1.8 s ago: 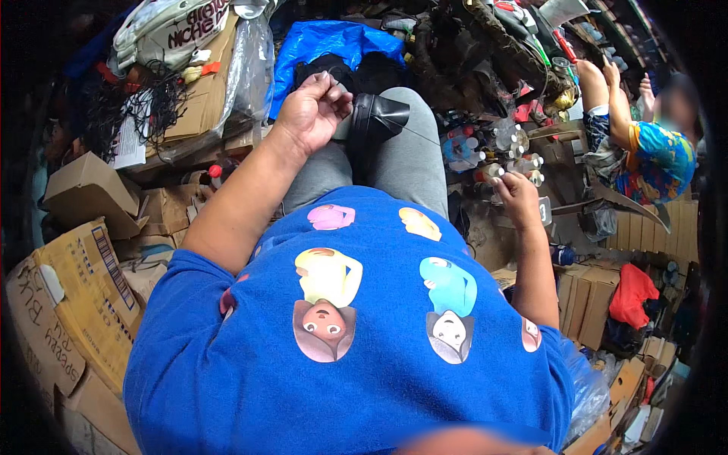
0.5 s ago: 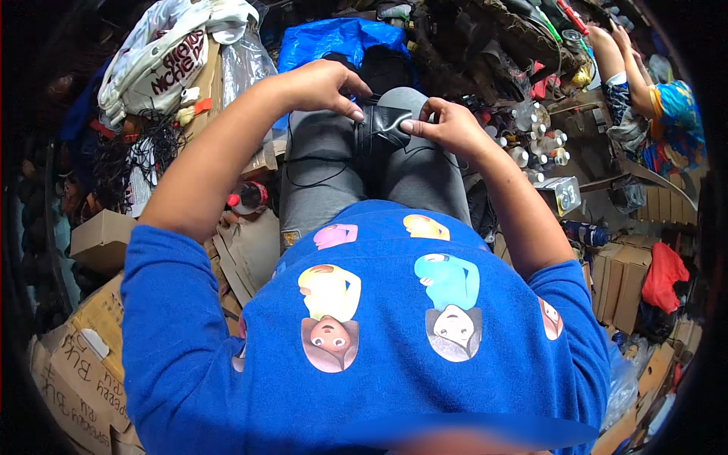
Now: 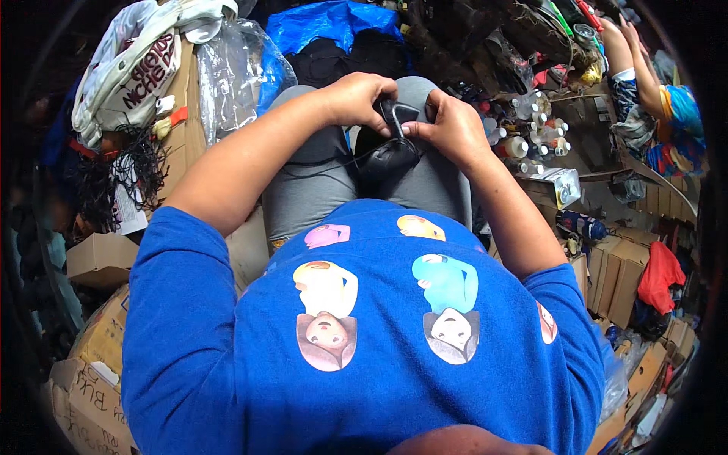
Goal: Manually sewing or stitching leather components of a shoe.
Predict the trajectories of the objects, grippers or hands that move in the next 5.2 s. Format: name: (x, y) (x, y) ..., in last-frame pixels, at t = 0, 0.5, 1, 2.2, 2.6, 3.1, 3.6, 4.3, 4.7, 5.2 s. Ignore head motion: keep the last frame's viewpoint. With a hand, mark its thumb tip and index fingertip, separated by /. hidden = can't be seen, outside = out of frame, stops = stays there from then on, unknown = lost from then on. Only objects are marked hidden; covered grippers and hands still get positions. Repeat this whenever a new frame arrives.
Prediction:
black leather shoe: (387, 142) (395, 139) (396, 137) (391, 132) (391, 133) (388, 130) (387, 130) (397, 132) (395, 129) (378, 133)
black stitching thread: (318, 171) (318, 171) (406, 138) (417, 130) (401, 132) (387, 133) (385, 135) (392, 143) (397, 134) (378, 139)
metal sewing needle: hidden hidden (424, 140) (422, 157) (428, 127) (400, 131) (398, 132) (417, 136) (403, 132) (388, 136)
left hand: (377, 135)/(392, 99) (380, 132)/(393, 104) (385, 126)/(397, 104) (399, 117)/(395, 94) (378, 121)/(392, 94) (375, 123)/(391, 95) (374, 123)/(390, 95) (395, 126)/(406, 97) (384, 116)/(375, 86) (331, 133)/(353, 114)
right hand: (406, 133)/(436, 122) (561, 153)/(560, 137) (438, 144)/(438, 136) (440, 160)/(440, 155) (439, 133)/(439, 127) (412, 136)/(411, 127) (410, 135)/(410, 127) (427, 142)/(426, 135) (423, 147)/(417, 133) (422, 159)/(399, 144)

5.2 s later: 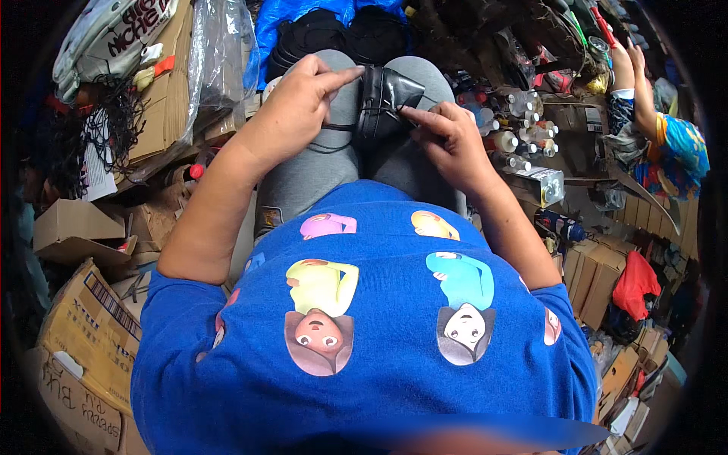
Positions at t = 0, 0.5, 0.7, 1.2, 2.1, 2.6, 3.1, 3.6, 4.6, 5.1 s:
metal sewing needle: (392, 108) (393, 107) (393, 107) (392, 107) (376, 102) (312, 93) (245, 91) (280, 63) hidden hidden
metal sewing needle: hidden (382, 103) (382, 104) (381, 106) (399, 108) (444, 117) (483, 128) (465, 121) (417, 107) (416, 112)
left hand: (333, 96)/(361, 79) (364, 104)/(375, 96) (365, 104)/(382, 97) (348, 105)/(370, 99) (370, 107)/(370, 100) (354, 101)/(362, 93) (251, 85)/(258, 82) (263, 31)/(282, 45) (367, 90)/(382, 59) (377, 95)/(386, 66)
right hand: (425, 137)/(404, 118) (436, 121)/(406, 105) (430, 119)/(404, 105) (423, 124)/(403, 109) (398, 118)/(397, 107) (414, 112)/(410, 106) (488, 123)/(486, 120) (445, 60)/(434, 51) (437, 122)/(428, 110) (435, 123)/(432, 114)

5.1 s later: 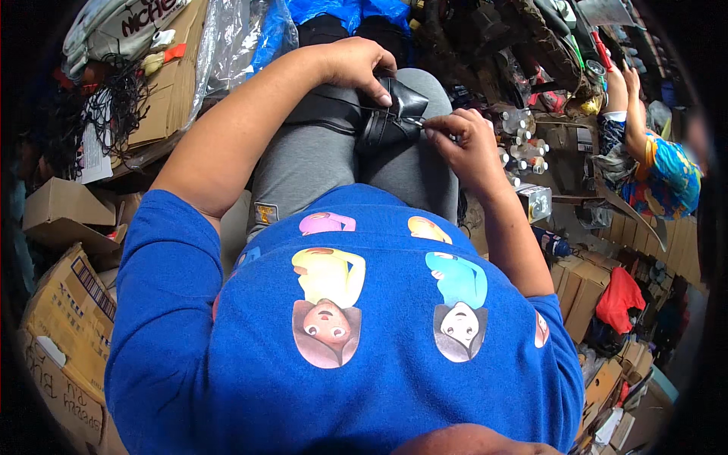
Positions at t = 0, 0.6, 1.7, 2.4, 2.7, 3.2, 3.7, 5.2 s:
black stitching thread: (384, 114) (383, 115) (380, 115) (385, 119) (384, 121) (388, 117) (375, 110) (423, 135)
metal sewing needle: hidden hidden (375, 100) (382, 105) (394, 115) (412, 115) hidden hidden
metal sewing needle: (416, 123) (412, 118) (392, 109) (392, 109) (380, 111) (375, 107) hidden hidden
left hand: (380, 103)/(390, 75) (381, 104)/(390, 74) (358, 99)/(369, 92) (354, 101)/(373, 98) (368, 112)/(370, 102) (358, 105)/(355, 101) (263, 88)/(277, 82) (384, 122)/(395, 92)
right hand: (433, 134)/(431, 126) (429, 128)/(426, 118) (424, 129)/(406, 112) (415, 125)/(401, 107) (403, 126)/(398, 111) (421, 124)/(419, 115) (466, 131)/(465, 128) (448, 138)/(442, 118)

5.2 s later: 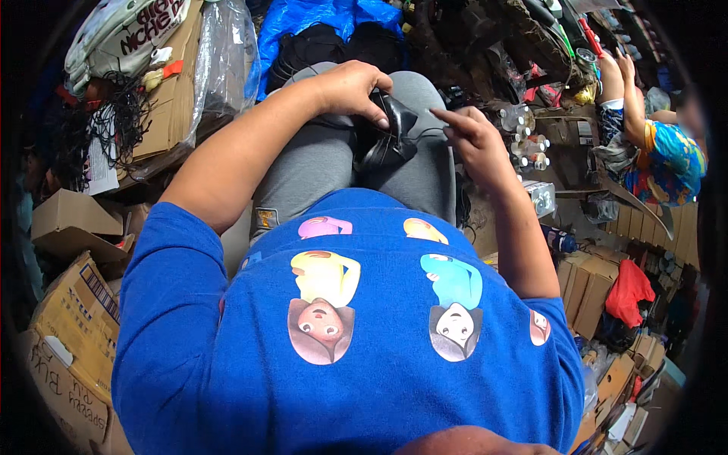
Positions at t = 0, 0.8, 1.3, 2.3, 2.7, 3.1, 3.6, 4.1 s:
black stitching thread: (415, 135) (393, 141) (390, 142) (382, 140) stops
metal sewing needle: hidden (406, 135) (403, 134) (389, 130) (390, 131) (389, 131) (375, 127) (374, 127)
metal sewing needle: hidden hidden hidden (374, 126) (376, 127) (375, 128) (391, 130) (398, 131)
left hand: (376, 125)/(386, 95) (374, 125)/(385, 95) (373, 125)/(384, 97) (354, 123)/(365, 117) (354, 124)/(366, 117) (354, 126)/(364, 121) (363, 131)/(369, 121) (358, 128)/(367, 122)
right hand: (440, 137)/(433, 118) (429, 146)/(419, 136) (425, 147)/(415, 134) (426, 144)/(401, 129) (424, 143)/(400, 128) (424, 144)/(400, 130) (399, 142)/(394, 125) (412, 138)/(410, 134)

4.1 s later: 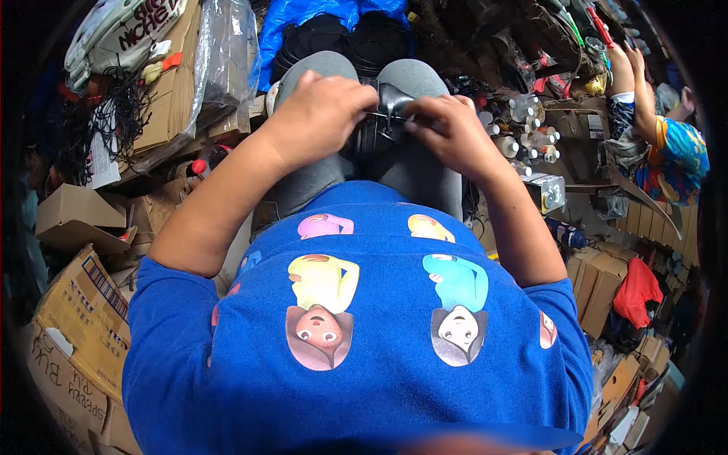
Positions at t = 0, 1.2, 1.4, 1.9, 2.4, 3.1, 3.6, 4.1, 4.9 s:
black stitching thread: (386, 129) (395, 120) (389, 116) (387, 118) (386, 119) (384, 120) (384, 119) (388, 121) (369, 107)
metal sewing needle: (377, 114) hidden hidden hidden hidden (374, 108) (380, 109) (394, 114) (477, 93)
metal sewing needle: (402, 118) (406, 123) (407, 124) (407, 116) (398, 114) (393, 112) (394, 111) (382, 112) (285, 64)
left hand: (359, 115)/(368, 109) (283, 74)/(290, 56) (368, 100)/(381, 68) (368, 104)/(382, 75) (376, 104)/(389, 78) (351, 104)/(364, 99) (354, 112)/(368, 104) (374, 108)/(372, 98) (275, 58)/(280, 64)
right hand: (416, 125)/(414, 121) (512, 127)/(507, 112) (427, 137)/(421, 126) (422, 127)/(419, 115) (410, 122)/(407, 111) (431, 127)/(404, 109) (415, 126)/(401, 108) (401, 117)/(404, 111) (498, 81)/(489, 82)

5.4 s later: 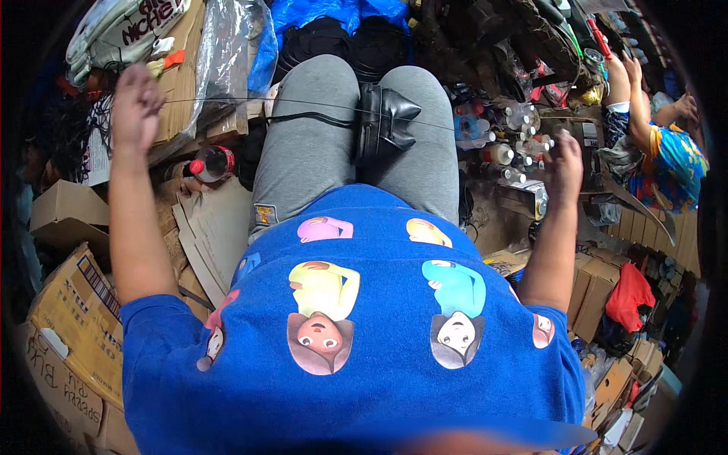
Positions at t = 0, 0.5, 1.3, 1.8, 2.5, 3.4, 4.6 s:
black leather shoe: (384, 122) (390, 135) (394, 132) (393, 131) (388, 130) (388, 129) (384, 136)
black stitching thread: (370, 111) (383, 133) (390, 131) (389, 130) (388, 132) (384, 130) hidden
metal sewing needle: hidden hidden (412, 130) (407, 128) (395, 125) (393, 123) hidden
left hand: (144, 66)/(148, 62) (372, 122)/(395, 97) (384, 120)/(393, 96) (381, 119)/(391, 96) (378, 104)/(388, 87) (355, 116)/(372, 114) (360, 115)/(378, 114)
right hand: (563, 129)/(557, 125) (414, 133)/(419, 115) (428, 141)/(425, 129) (417, 135)/(412, 122) (414, 141)/(410, 128) (426, 138)/(404, 123) (412, 126)/(408, 124)

